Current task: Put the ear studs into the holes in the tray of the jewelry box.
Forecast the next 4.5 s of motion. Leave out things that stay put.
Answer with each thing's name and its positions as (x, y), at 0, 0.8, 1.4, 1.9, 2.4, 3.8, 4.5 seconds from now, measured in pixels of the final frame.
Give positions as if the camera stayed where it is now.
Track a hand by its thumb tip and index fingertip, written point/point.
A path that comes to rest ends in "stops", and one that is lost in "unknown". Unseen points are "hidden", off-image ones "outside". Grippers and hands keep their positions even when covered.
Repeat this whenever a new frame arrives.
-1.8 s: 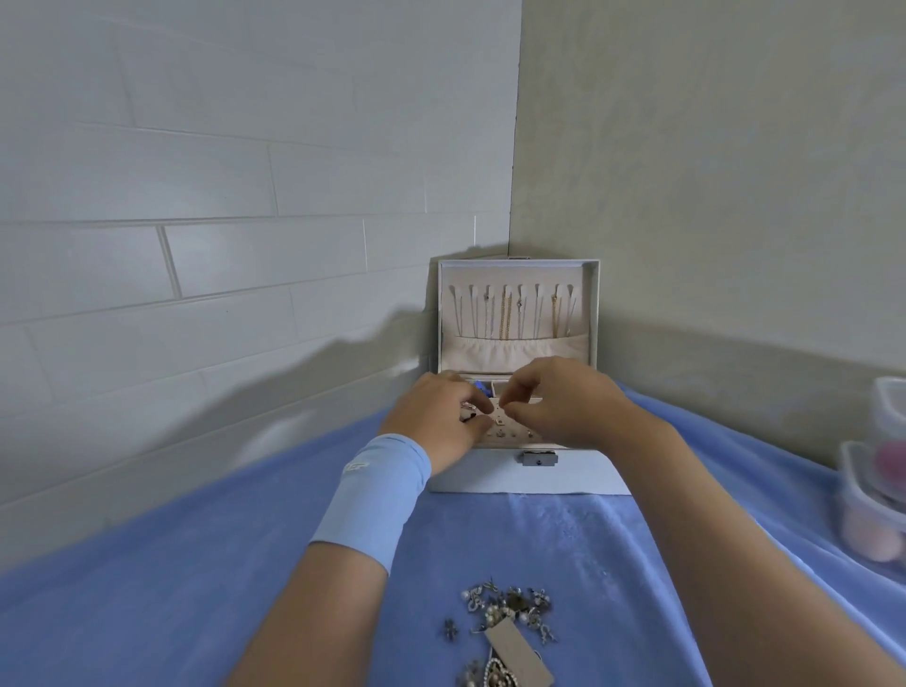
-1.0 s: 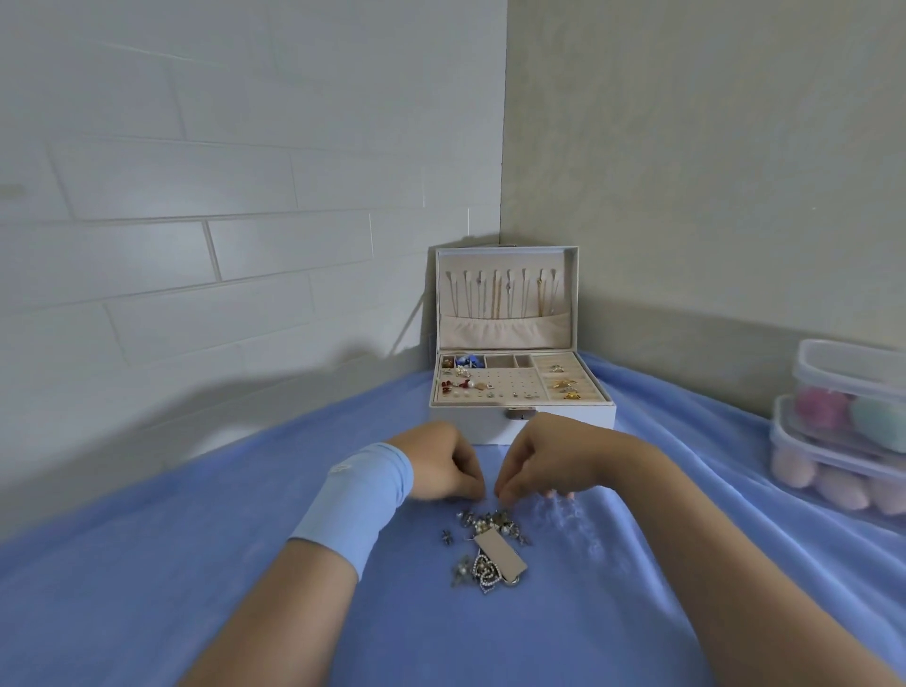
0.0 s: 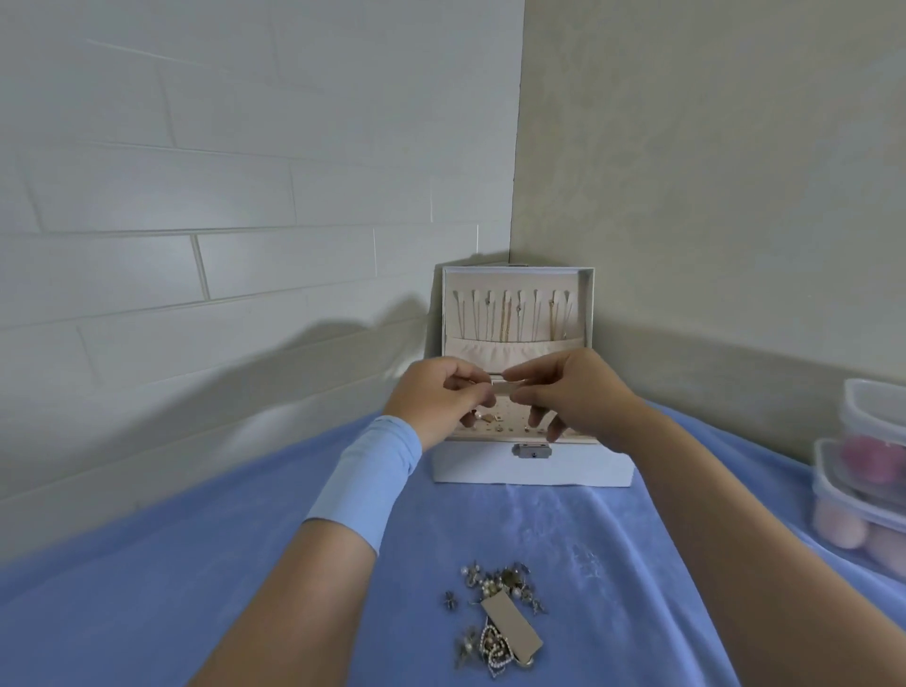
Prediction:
small silver ear stud: (500, 375) (490, 366) (511, 400) (506, 407) (507, 411) hidden hidden
small silver ear stud: hidden hidden hidden (496, 368) (490, 362) (507, 373) (517, 403)
left hand: (486, 391)/(493, 387) (487, 377)/(495, 379) (483, 374)/(490, 379) (487, 371)/(501, 370) (483, 365)/(495, 359) (498, 373)/(504, 360) (509, 413)/(513, 397)
right hand: (516, 398)/(507, 386) (494, 367)/(489, 364) (515, 400)/(512, 404) (511, 400)/(508, 403) (513, 405)/(513, 410) (509, 378)/(511, 377) (523, 399)/(522, 410)

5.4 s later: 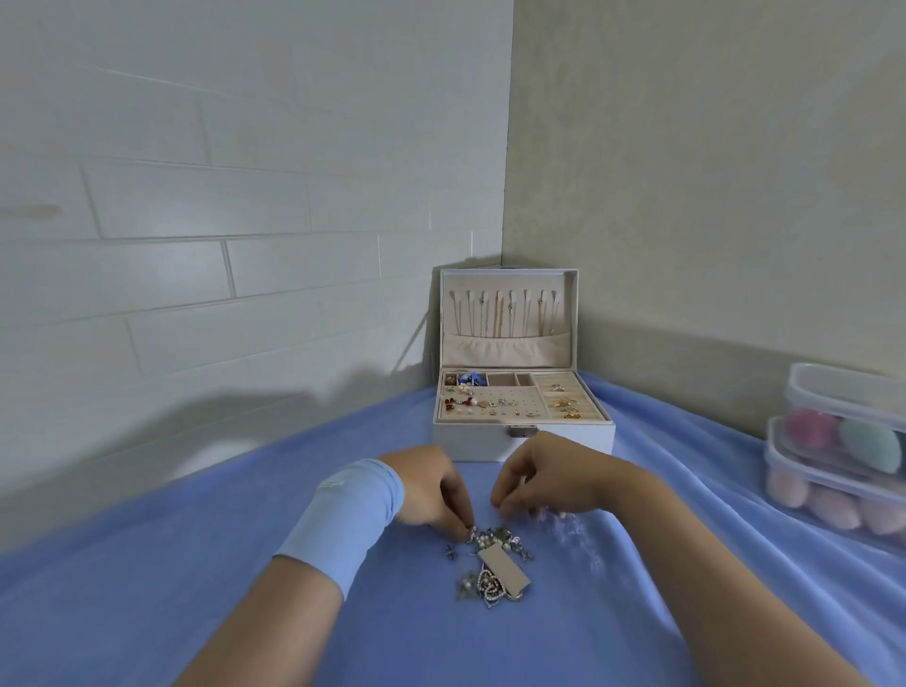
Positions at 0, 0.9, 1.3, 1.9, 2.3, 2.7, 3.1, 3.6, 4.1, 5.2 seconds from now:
small silver ear stud: (497, 509) (507, 373) (522, 391) hidden hidden hidden hidden hidden hidden hidden
silver pearl ear stud: (471, 533) (481, 385) (504, 384) (504, 368) (502, 363) (504, 355) (500, 351) (487, 367) (481, 386) hidden
left hand: (468, 533)/(474, 524) (476, 377)/(480, 380) (498, 372)/(503, 377) (499, 366)/(505, 370) (495, 360)/(504, 363) (497, 353)/(505, 362) (499, 343)/(503, 358) (466, 368)/(476, 369) (468, 388)/(474, 377) (463, 478)/(466, 481)
right hand: (505, 511)/(495, 508) (517, 374)/(512, 377) (526, 390)/(522, 391) (509, 365)/(505, 364) (503, 365)/(505, 366) (504, 357)/(505, 350) (504, 353)/(504, 353) (484, 363)/(488, 364) (482, 376)/(481, 380) (475, 488)/(470, 488)

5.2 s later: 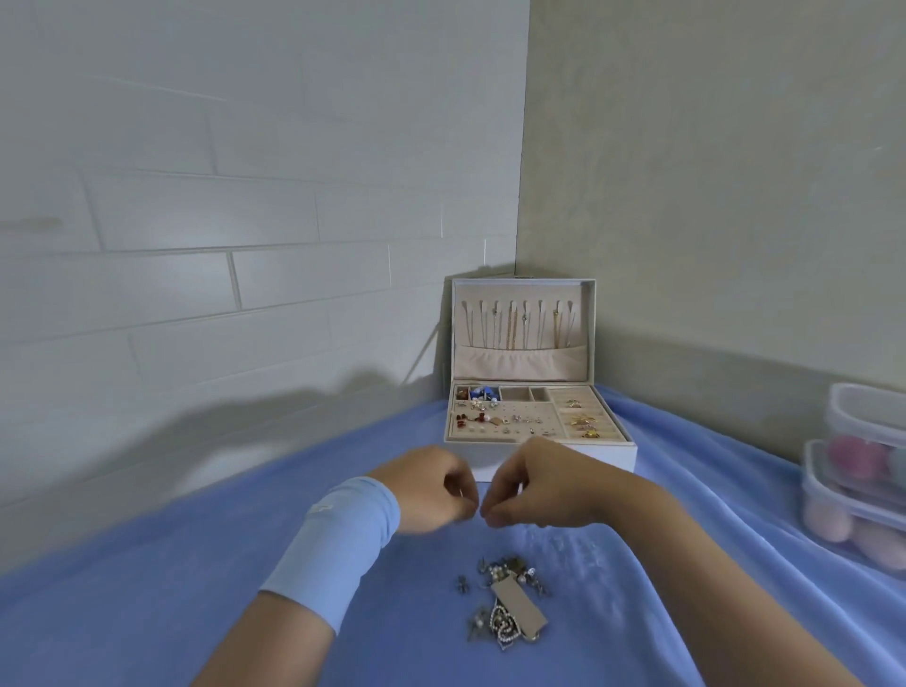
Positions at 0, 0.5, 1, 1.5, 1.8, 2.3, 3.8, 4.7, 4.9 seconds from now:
dark silver cross-shaped ear stud: (462, 584) (459, 586) (482, 466) (499, 359) (489, 369) (485, 370) (507, 401) (509, 399) hidden
left hand: (475, 504)/(478, 508) (470, 583)/(472, 571) (474, 461)/(485, 474) (497, 362)/(498, 379) (475, 368)/(490, 368) (477, 368)/(489, 370) (502, 401)/(503, 401) (505, 404)/(506, 394) (498, 404)/(501, 396)
right hand: (488, 516)/(482, 516) (478, 540)/(478, 549) (493, 460)/(481, 460) (509, 357)/(501, 356) (505, 380)/(503, 380) (505, 400)/(499, 406) (513, 394)/(513, 397) stops

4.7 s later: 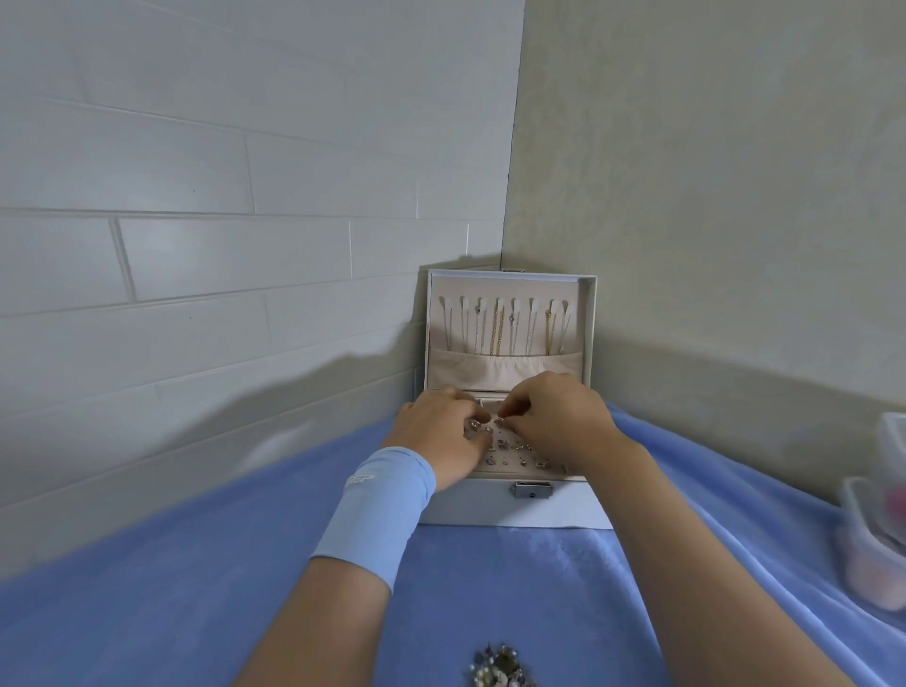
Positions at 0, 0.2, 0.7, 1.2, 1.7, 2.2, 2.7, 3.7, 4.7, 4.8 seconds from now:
small silver ear stud: hidden hidden hidden (487, 655) (478, 604) (483, 502) (505, 389) (504, 379) (509, 423) hidden
small pearl ear stud: hidden hidden hidden hidden (478, 679) (468, 519) (496, 379) (498, 381) (494, 369) (494, 368)
left hand: (491, 426)/(491, 412) (483, 428)/(487, 417) (483, 647)/(476, 643) (493, 671)/(476, 651) (487, 681)/(481, 662) (462, 526)/(478, 527) (486, 372)/(501, 388) (492, 382)/(504, 377) (487, 370)/(499, 375) (489, 369)/(499, 371)
right hand: (507, 415)/(497, 420) (510, 413)/(496, 417) (480, 638)/(475, 635) (486, 645)/(476, 645) (485, 596)/(487, 619) (498, 502)/(477, 504) (519, 396)/(507, 389) (511, 382)/(509, 387) (514, 412)/(509, 417) (518, 410)/(505, 414)

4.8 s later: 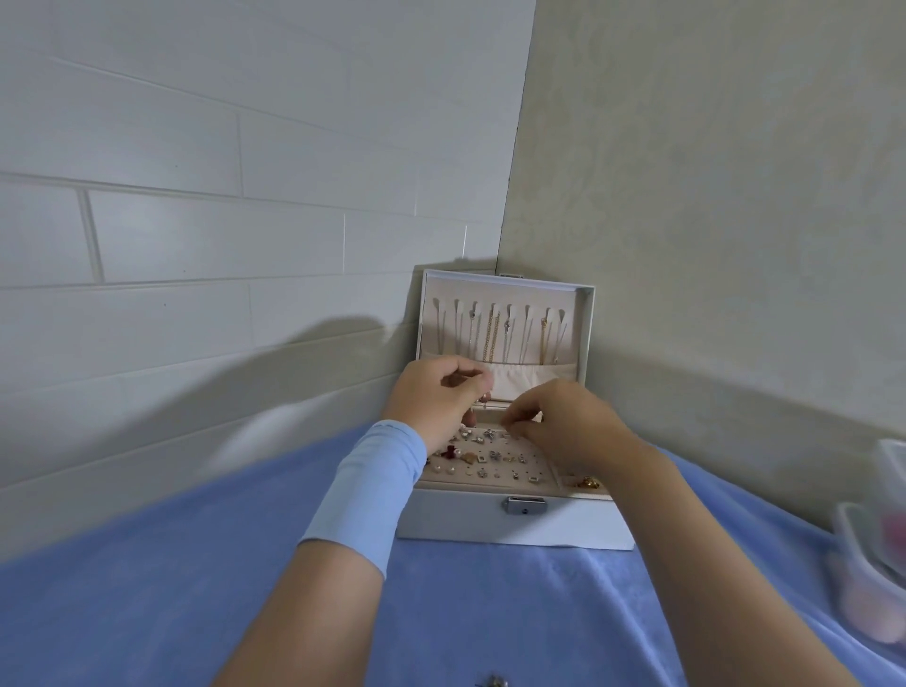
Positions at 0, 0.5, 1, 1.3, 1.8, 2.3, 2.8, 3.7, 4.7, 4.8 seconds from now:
small pearl ear stud: (490, 375) (511, 372) (515, 427) (514, 427) (516, 425) hidden hidden hidden hidden hidden
small shiny ear stud: hidden hidden hidden hidden hidden hidden outside (453, 618) (485, 487) (494, 454)
left hand: (485, 376)/(495, 379) (507, 361)/(510, 377) (497, 426)/(500, 433) (501, 430)/(504, 431) (506, 428)/(510, 426) (501, 436)/(508, 437) (475, 662)/(483, 685) (447, 617)/(452, 623) (475, 492)/(489, 509) (482, 459)/(493, 477)
right hand: (511, 420)/(497, 423) (509, 383)/(508, 377) (523, 422)/(528, 426) (520, 417)/(529, 425) (529, 420)/(519, 426) (534, 426)/(513, 427) outside/(501, 685) (473, 666)/(479, 669) (491, 496)/(492, 494) (498, 460)/(500, 458)

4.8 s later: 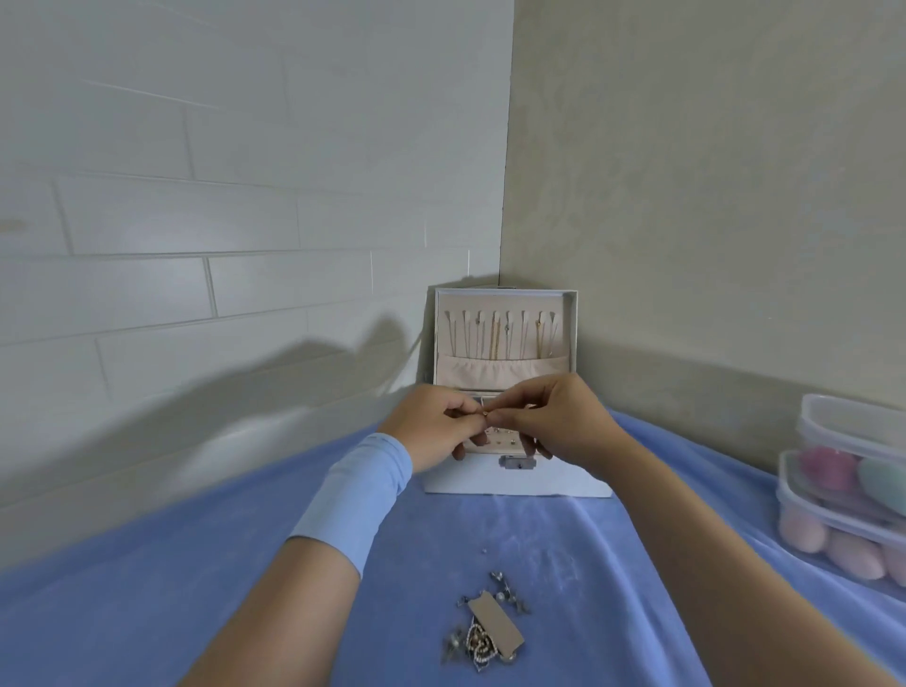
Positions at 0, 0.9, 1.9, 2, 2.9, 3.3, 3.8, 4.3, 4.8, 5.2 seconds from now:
small shiny ear stud: (486, 415) (488, 385) (505, 371) (508, 372) (514, 414) (513, 412) hidden hidden hidden hidden
tiny silver ear stud: (483, 550) (483, 550) (483, 550) (483, 550) (483, 550) (483, 550) (482, 552) (491, 527) (486, 493) (496, 448)
left hand: (478, 419)/(486, 432) (480, 386)/(491, 388) (502, 368)/(501, 382) (502, 367)/(503, 384) (503, 419)/(515, 422) (504, 410)/(508, 400) (482, 514)/(475, 515) (505, 569)/(513, 573) (487, 523)/(487, 535) (488, 458)/(498, 457)
right hand: (488, 419)/(490, 418) (508, 412)/(512, 415) (497, 387)/(501, 372) (505, 385)/(505, 381) (518, 414)/(522, 420) (519, 410)/(514, 416) (483, 546)/(484, 534) (504, 527)/(499, 540) (494, 490)/(490, 495) (505, 451)/(484, 450)

